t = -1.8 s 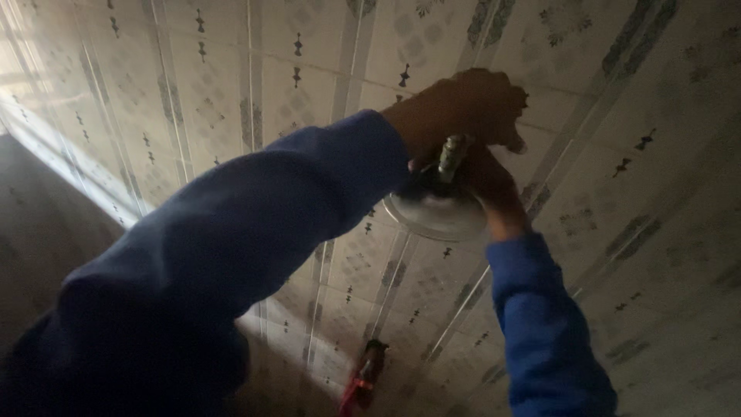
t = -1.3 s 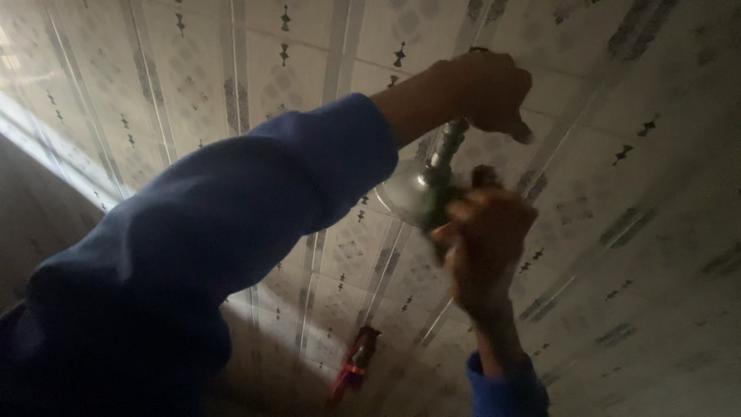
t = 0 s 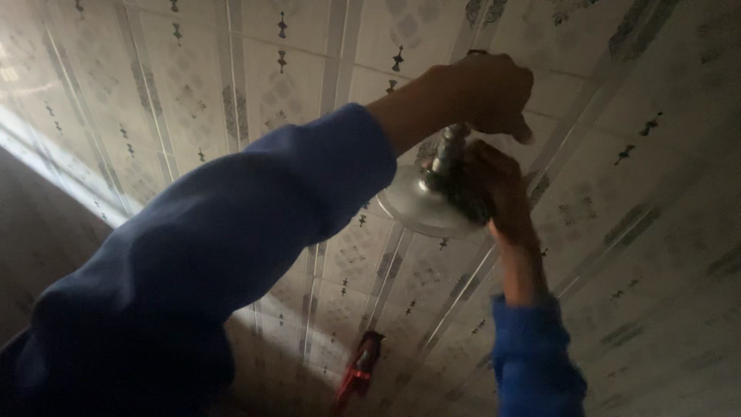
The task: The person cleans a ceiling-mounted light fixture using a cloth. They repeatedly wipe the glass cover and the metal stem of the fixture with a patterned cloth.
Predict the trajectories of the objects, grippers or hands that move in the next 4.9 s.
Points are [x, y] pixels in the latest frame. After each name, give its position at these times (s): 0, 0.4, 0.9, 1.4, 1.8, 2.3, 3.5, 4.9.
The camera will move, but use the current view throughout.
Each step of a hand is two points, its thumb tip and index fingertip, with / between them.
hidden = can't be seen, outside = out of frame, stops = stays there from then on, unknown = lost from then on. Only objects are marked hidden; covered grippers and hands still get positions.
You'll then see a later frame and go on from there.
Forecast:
dark green patterned cloth: [463, 192] [437, 165] [475, 249] [385, 218] [470, 264] [534, 233] [401, 203] [489, 198]
left hand: [527, 145]/[503, 108] [531, 143]/[508, 103] [524, 149]/[502, 107] [529, 147]/[505, 111] [530, 144]/[504, 112] [572, 136]/[522, 111] [584, 131]/[494, 134] [572, 106]/[596, 85]
right hand: [459, 166]/[450, 158] [454, 154]/[446, 140] [504, 247]/[494, 217] [388, 205]/[412, 189] [458, 245]/[445, 221] [551, 245]/[544, 212] [398, 230]/[404, 211] [502, 171]/[502, 149]

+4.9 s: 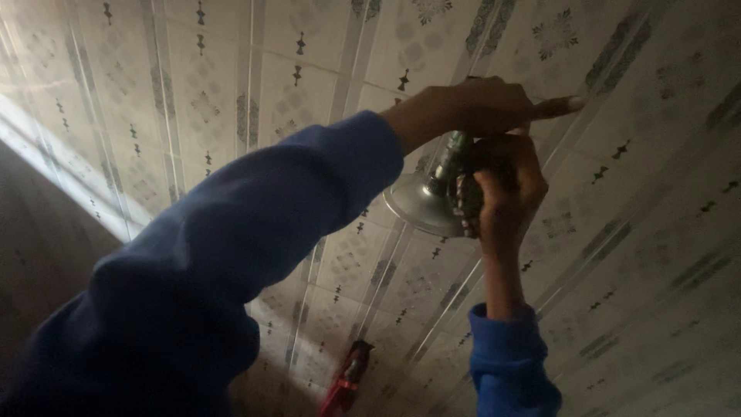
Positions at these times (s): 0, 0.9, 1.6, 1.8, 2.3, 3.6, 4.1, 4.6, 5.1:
dark green patterned cloth: [472, 192] [443, 212] [421, 170] [453, 187] [458, 242] [454, 94] [463, 113] [471, 184] [452, 171]
left hand: [542, 126]/[562, 111] [543, 126]/[536, 125] [552, 122]/[532, 123] [556, 121]/[507, 140] [563, 113]/[514, 139] [402, 82]/[426, 13] [411, 78]/[429, 11] [417, 73]/[434, 12] [405, 73]/[425, 10]
right hand: [484, 170]/[484, 153] [452, 203]/[453, 179] [438, 156]/[420, 156] [458, 176]/[449, 164] [450, 236]/[457, 231] [458, 74]/[455, 80] [477, 81]/[468, 97] [483, 197]/[490, 170] [461, 172]/[451, 168]

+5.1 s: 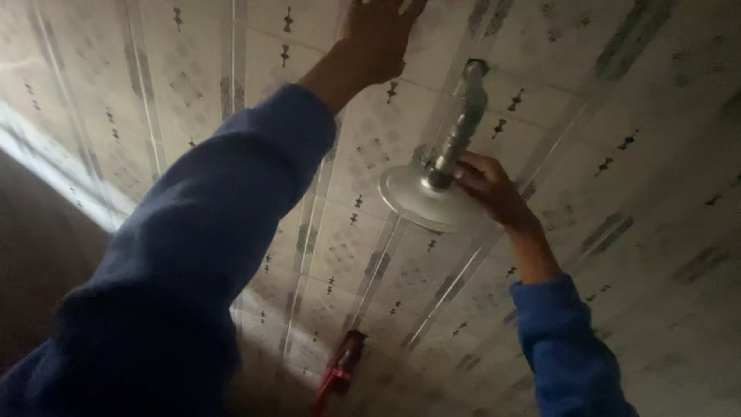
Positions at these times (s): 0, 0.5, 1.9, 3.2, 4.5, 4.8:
dark green patterned cloth: [445, 169] [460, 79] [466, 123] [422, 171] [391, 235] [525, 113]
left hand: [398, 64]/outside [394, 69]/outside [392, 76]/[423, 7] [395, 64]/[422, 4] [411, 72]/[431, 22] [503, 24]/[502, 22]
right hand: [454, 170]/[443, 165] [488, 86]/[468, 67] [420, 110]/[436, 132] [429, 152]/[411, 147] [387, 232]/[391, 221] [536, 107]/[524, 94]

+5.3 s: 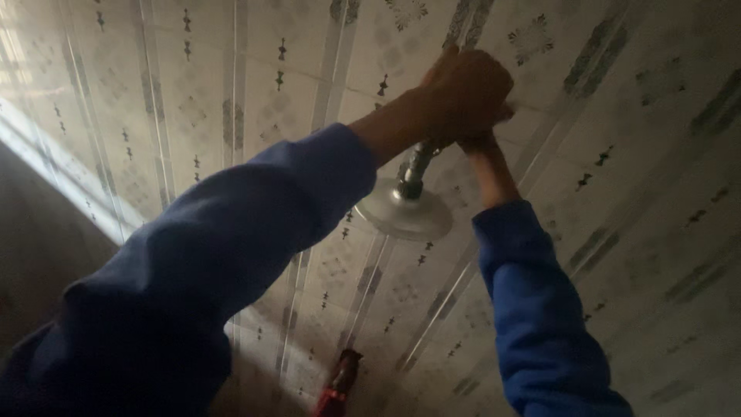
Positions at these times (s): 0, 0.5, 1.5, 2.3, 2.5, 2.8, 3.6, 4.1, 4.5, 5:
dark green patterned cloth: [440, 141] hidden hidden hidden hidden [447, 131] [443, 134] [436, 144] [440, 171] [419, 161]
left hand: [511, 110]/[487, 98] [501, 118]/[500, 88] [505, 127]/[494, 89] [516, 127]/[494, 99] [528, 111]/[507, 90] [543, 97]/[518, 71] [542, 103]/[512, 82] [557, 70]/[504, 74] [547, 69]/[506, 67] [527, 83]/[499, 70]
right hand: [454, 43]/[445, 49] [457, 32]/[452, 33] [465, 45]/[471, 34] [444, 38]/[454, 18] [441, 41]/[453, 18] [443, 42]/[459, 15] [455, 62]/[479, 25] [456, 128]/[483, 98] [431, 197]/[446, 163] [425, 159]/[422, 152]

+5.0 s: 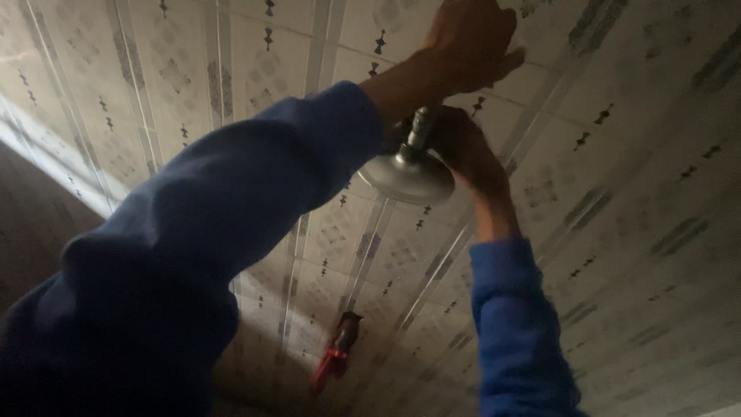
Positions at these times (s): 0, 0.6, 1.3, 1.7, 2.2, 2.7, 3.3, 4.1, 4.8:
dark green patterned cloth: [412, 137] [375, 187] [390, 215] [441, 159] [429, 151] [361, 186] [376, 220] [468, 91] hidden
left hand: [521, 52]/[493, 40] [514, 69]/[488, 45] [511, 71]/[486, 51] [512, 65]/[495, 36] [503, 69]/[492, 41] [500, 72]/[488, 40] [506, 68]/[484, 43] [566, 11]/[548, 3] [555, 23]/[514, 17]
right hand: [418, 135]/[415, 128] [390, 208]/[391, 187] [404, 218]/[402, 214] [449, 138]/[445, 120] [430, 140]/[422, 132] [357, 184]/[366, 170] [374, 217]/[378, 202] [476, 14]/[458, 22] [458, 4]/[444, 11]

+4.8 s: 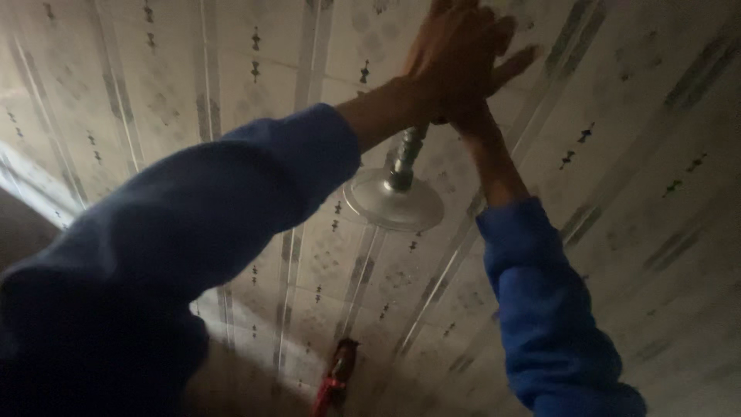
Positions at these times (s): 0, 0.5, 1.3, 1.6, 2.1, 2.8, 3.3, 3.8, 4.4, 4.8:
dark green patterned cloth: hidden hidden hidden hidden [411, 124] [409, 144] [407, 135] [387, 151] [408, 142] [402, 127]
left hand: [529, 58]/[492, 53] [528, 57]/[494, 51] [463, 101]/[471, 77] [451, 95]/[447, 81] [399, 90]/[390, 102] [408, 157]/[397, 134] [409, 156]/[407, 138] [394, 134]/[406, 127] [413, 168]/[415, 151] [435, 168]/[450, 142]
right hand: [440, 43]/[428, 49] [434, 47]/[425, 45] [477, 64]/[473, 61] [436, 91]/[440, 72] [426, 89]/[432, 81] [420, 87]/[434, 83] [420, 87]/[432, 84] [420, 88]/[432, 88] [428, 88]/[432, 91] [414, 94]/[428, 93]

